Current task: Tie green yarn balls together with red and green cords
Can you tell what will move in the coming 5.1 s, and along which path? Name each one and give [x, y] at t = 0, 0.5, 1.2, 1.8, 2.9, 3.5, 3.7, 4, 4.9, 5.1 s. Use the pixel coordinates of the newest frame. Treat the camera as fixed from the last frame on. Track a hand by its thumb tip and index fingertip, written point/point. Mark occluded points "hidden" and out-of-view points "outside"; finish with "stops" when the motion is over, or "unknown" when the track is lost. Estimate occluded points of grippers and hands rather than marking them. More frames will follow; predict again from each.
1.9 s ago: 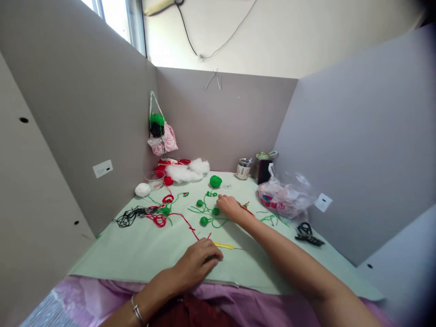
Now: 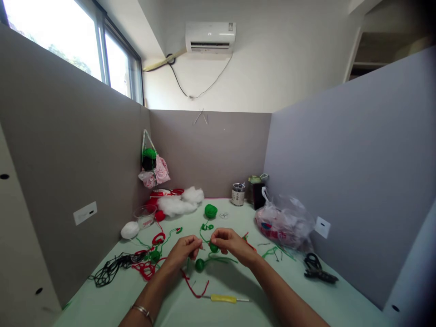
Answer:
small green yarn ball with tail: [214, 247] hidden hidden [201, 251] [201, 266] stops
left hand: [204, 239]/[200, 250] [190, 232]/[194, 237] [185, 227]/[187, 226] [198, 235]/[202, 235] [202, 246]/[209, 237] stops
right hand: [211, 242]/[212, 244] [215, 240]/[213, 244] [208, 252]/[203, 256] [214, 232]/[214, 233] [207, 240]/[208, 240] [207, 240]/[204, 241] stops

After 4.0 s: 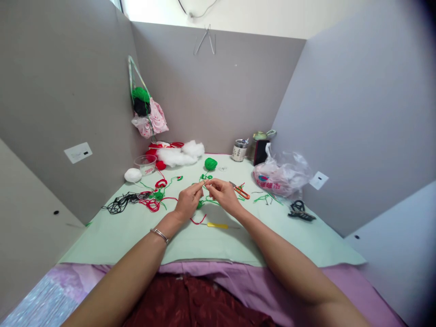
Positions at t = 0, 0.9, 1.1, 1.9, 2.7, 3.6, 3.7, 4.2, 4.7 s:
left hand: [201, 189]/[208, 181] [201, 190]/[208, 182] [201, 190]/[208, 182] [200, 191]/[208, 183] [201, 190]/[208, 184] [206, 187]/[207, 189] [206, 189]/[208, 192] [206, 191]/[210, 190] [204, 185]/[206, 187]

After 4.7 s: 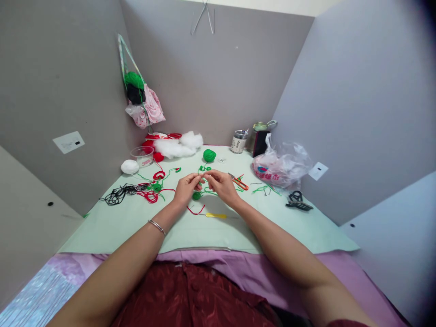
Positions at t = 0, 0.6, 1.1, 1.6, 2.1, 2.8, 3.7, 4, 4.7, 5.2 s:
left hand: [202, 176]/[204, 178] [202, 181]/[208, 176] [202, 182]/[209, 175] [201, 183]/[209, 179] [201, 182]/[207, 177] [197, 186]/[208, 177] [201, 180]/[202, 179] stops

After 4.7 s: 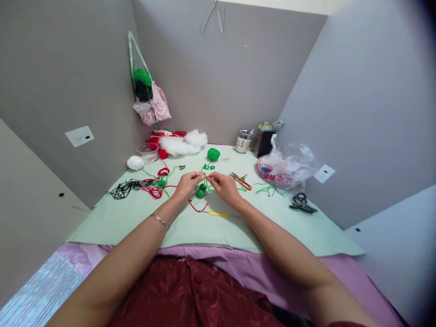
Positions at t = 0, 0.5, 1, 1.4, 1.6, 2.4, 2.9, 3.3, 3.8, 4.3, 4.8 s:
small green yarn ball with tail: [203, 188] [203, 187] [205, 186] [206, 185] [208, 187] [207, 189] [228, 179] [220, 181] [206, 183] [207, 185] [207, 190]
left hand: [207, 176]/[206, 177] [204, 177]/[204, 179] [202, 176]/[199, 178] [203, 173]/[206, 172] [208, 181]/[215, 179] [212, 179]/[212, 180] [198, 168]/[198, 170] [201, 171]/[201, 171] [211, 176]/[209, 177] stops
right hand: [208, 179]/[207, 181] [208, 180]/[206, 181] [211, 177]/[210, 180] [212, 174]/[212, 177] [214, 171]/[214, 174] [216, 171]/[216, 172] [214, 164]/[215, 165] [212, 168]/[214, 172] [211, 177]/[212, 178] [213, 173]/[214, 175] [216, 171]/[217, 171]

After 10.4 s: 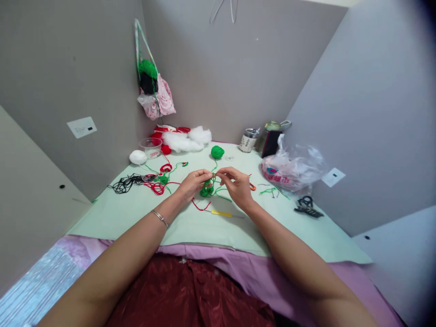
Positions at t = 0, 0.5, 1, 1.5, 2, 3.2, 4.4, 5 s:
small green yarn ball with tail: hidden hidden hidden hidden [200, 173] [200, 173] [211, 171] [209, 172]
left hand: [215, 175]/[213, 178] [214, 174]/[213, 175] [214, 175]/[212, 174] [214, 174]/[211, 176] [218, 180]/[219, 183] [220, 182]/[221, 175] [210, 168]/[214, 170] [209, 166]/[213, 166]
right hand: [219, 174]/[217, 176] [220, 172]/[218, 173] [219, 173]/[218, 177] [215, 176]/[216, 182] [217, 176]/[215, 178] [232, 162]/[231, 165] [226, 166]/[227, 168] [222, 171]/[222, 171]

